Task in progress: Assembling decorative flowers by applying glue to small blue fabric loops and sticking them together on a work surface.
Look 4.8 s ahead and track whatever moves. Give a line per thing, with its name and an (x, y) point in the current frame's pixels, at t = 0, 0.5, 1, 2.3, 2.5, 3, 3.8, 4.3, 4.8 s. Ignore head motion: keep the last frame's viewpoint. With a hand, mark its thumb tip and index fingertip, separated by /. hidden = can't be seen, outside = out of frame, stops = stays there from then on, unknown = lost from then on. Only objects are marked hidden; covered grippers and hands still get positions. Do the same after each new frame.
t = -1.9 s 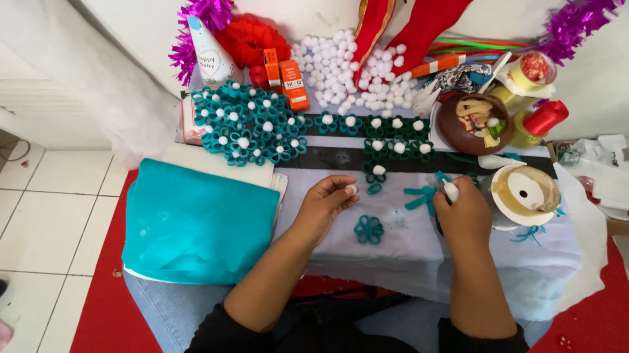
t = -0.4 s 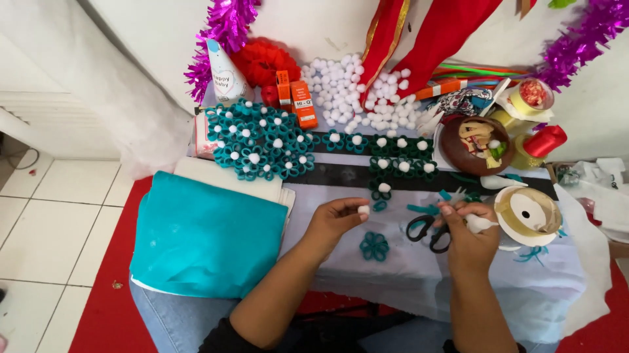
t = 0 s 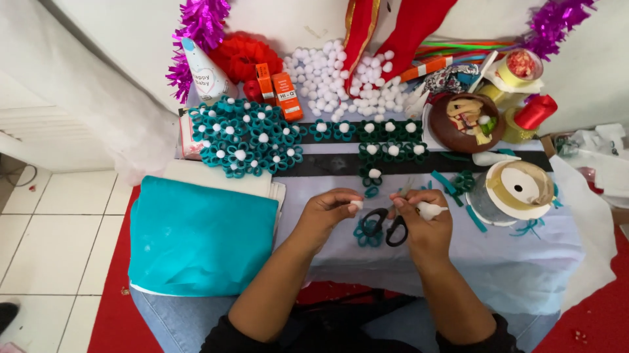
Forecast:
small white glue bottle: (429, 210) (412, 212) (417, 207) (393, 227) (392, 228) (414, 220) (407, 218) (408, 211) (390, 214)
black-handled scissors: (389, 217) (372, 199) (350, 192) (371, 205) (373, 205) (329, 185) stops
white pom-pom: (357, 205) (354, 206) (339, 186) hidden hidden (387, 205) (376, 216) (361, 203) (358, 201)
left hand: (359, 209)/(359, 197) (357, 211)/(356, 200) (340, 189)/(339, 182) (367, 209)/(367, 200) (369, 211)/(371, 202) (330, 195)/(318, 171) (372, 216)/(376, 206) (359, 210)/(358, 196) (354, 205)/(354, 195)
right hand: (398, 196)/(411, 204) (385, 196)/(398, 204) (404, 202)/(412, 199) (376, 212)/(376, 205) (377, 212)/(377, 208) (395, 207)/(396, 205) (384, 216)/(383, 212) (396, 214)/(394, 209) (385, 218)/(391, 203)

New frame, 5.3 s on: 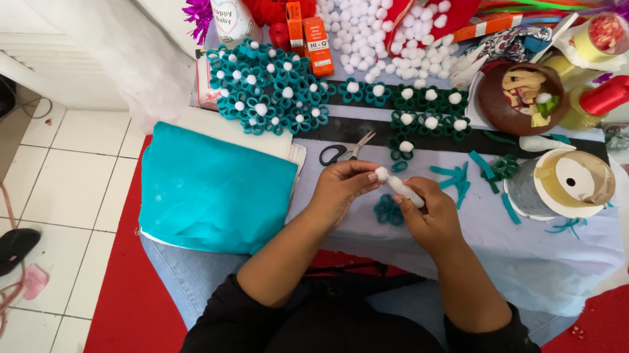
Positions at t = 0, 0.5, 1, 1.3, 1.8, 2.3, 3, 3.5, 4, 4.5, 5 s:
small white glue bottle: (406, 191) (410, 191) (403, 191) (408, 188) (466, 166) (452, 164) (420, 173) (410, 177) (414, 180) (421, 184) (423, 184)
left hand: (378, 177)/(378, 166) (376, 175)/(377, 167) (374, 173)/(378, 167) (375, 172)/(380, 160) (382, 175)/(383, 165) (389, 168)/(390, 159) (378, 165)/(377, 157) (376, 165)/(377, 157) (378, 169)/(376, 150) (381, 170)/(377, 149) (383, 172)/(380, 150)
right hand: (396, 196)/(406, 185) (402, 195)/(413, 182) (397, 195)/(405, 185) (397, 192)/(411, 179) (461, 166)/(474, 162) (445, 165)/(455, 160) (417, 180)/(426, 169) (410, 181)/(417, 172) (415, 181)/(418, 174) (420, 186)/(427, 180) (421, 185)/(428, 181)

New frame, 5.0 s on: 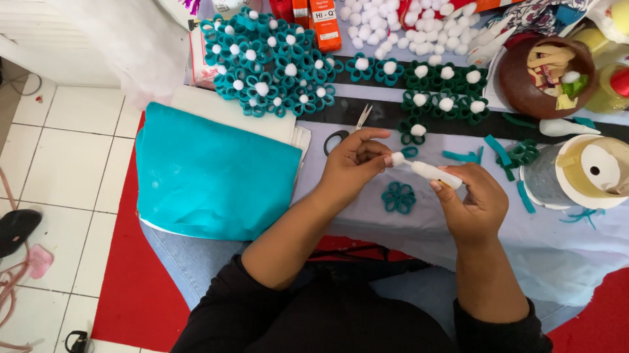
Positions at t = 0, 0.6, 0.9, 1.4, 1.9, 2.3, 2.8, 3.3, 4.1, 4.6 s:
small white glue bottle: (435, 175) (440, 176) (440, 177) (441, 176) (441, 176) (436, 179) (441, 177) (460, 162) (467, 145) (467, 147)
left hand: (392, 159)/(389, 136) (394, 163)/(394, 139) (392, 165)/(396, 141) (393, 165)/(397, 140) (393, 160)/(395, 138) (393, 162)/(396, 139) (395, 163)/(397, 140) (393, 163)/(395, 141) (407, 189)/(444, 183) (407, 198)/(442, 192)
right hand: (434, 176)/(442, 171) (441, 176)/(445, 172) (438, 176)/(444, 177) (441, 176)/(445, 177) (440, 179)/(444, 175) (435, 181)/(439, 176) (439, 179)/(445, 173) (460, 167)/(465, 162) (469, 149)/(475, 143) (468, 148)/(472, 142)

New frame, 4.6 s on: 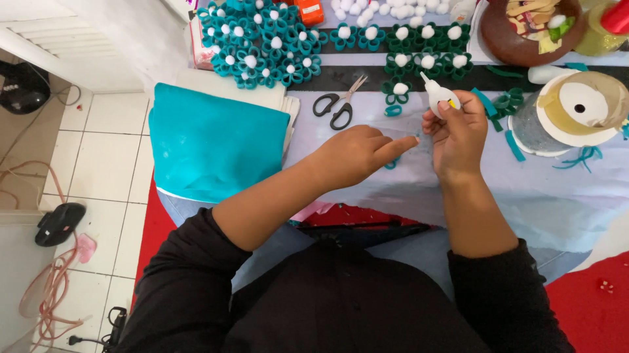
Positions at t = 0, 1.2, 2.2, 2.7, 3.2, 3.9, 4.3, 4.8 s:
small white glue bottle: (441, 99) (438, 98) (451, 86) (452, 95) stops
left hand: (385, 152)/(413, 139) (383, 156)/(411, 141) (360, 143)/(373, 131) (360, 141)/(369, 130) (360, 146)/(373, 133) (363, 146)/(377, 129) stops
right hand: (444, 101)/(449, 95) (441, 101)/(447, 94) (443, 97)/(461, 90) (441, 108)/(454, 115) (435, 139)/(436, 124) (404, 157)/(400, 143) (401, 148)/(401, 133) (398, 150)/(398, 146)

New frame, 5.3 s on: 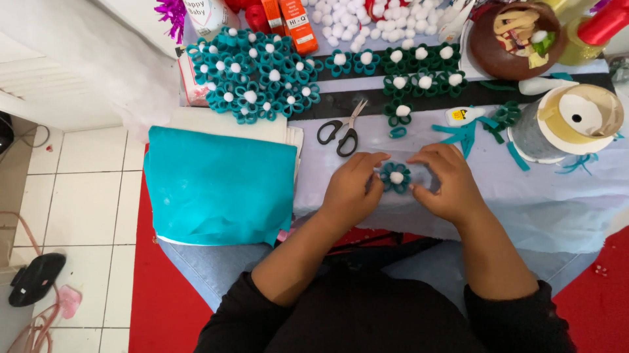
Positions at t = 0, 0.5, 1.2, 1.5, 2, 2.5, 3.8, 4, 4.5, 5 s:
left hand: (375, 171)/(388, 154) (380, 184)/(397, 154) (383, 184)/(401, 152) (380, 183)/(400, 153) (383, 182)/(400, 152) (367, 166)/(383, 153) (365, 163)/(373, 148) (366, 164)/(374, 149) (364, 164)/(375, 151) (379, 171)/(387, 162)
right hand: (409, 183)/(410, 164) (400, 193)/(404, 161) (401, 190)/(403, 160) (409, 187)/(405, 160) (404, 186)/(406, 160) (400, 179)/(410, 170) (403, 176)/(408, 166) (402, 178)/(405, 169) (400, 179)/(403, 172) (407, 176)/(408, 171)

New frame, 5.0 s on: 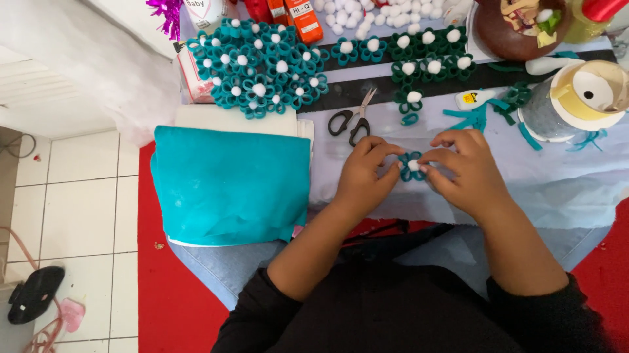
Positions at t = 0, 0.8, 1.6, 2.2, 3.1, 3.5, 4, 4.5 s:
white pom-pom: (414, 166) (416, 166) (424, 163) (421, 146) (445, 141) (377, 73) (346, 67) (346, 67)
teal fabric loop flower: (412, 167) (413, 167) (418, 166) (419, 156) (443, 152) (375, 84) (348, 80) (348, 80)
left hand: (395, 161)/(402, 153) (392, 170)/(408, 146) (370, 154)/(384, 140) (369, 151)/(379, 140) (399, 169)/(410, 154) (400, 173)/(409, 161) (397, 166)/(402, 158) (396, 166)/(403, 159)
right hand: (422, 166)/(423, 160) (425, 185)/(422, 145) (413, 175)/(407, 156) (412, 171)/(409, 136) (437, 166)/(426, 146) (370, 99)/(364, 80) (372, 73)/(367, 53) (360, 60)/(364, 60)

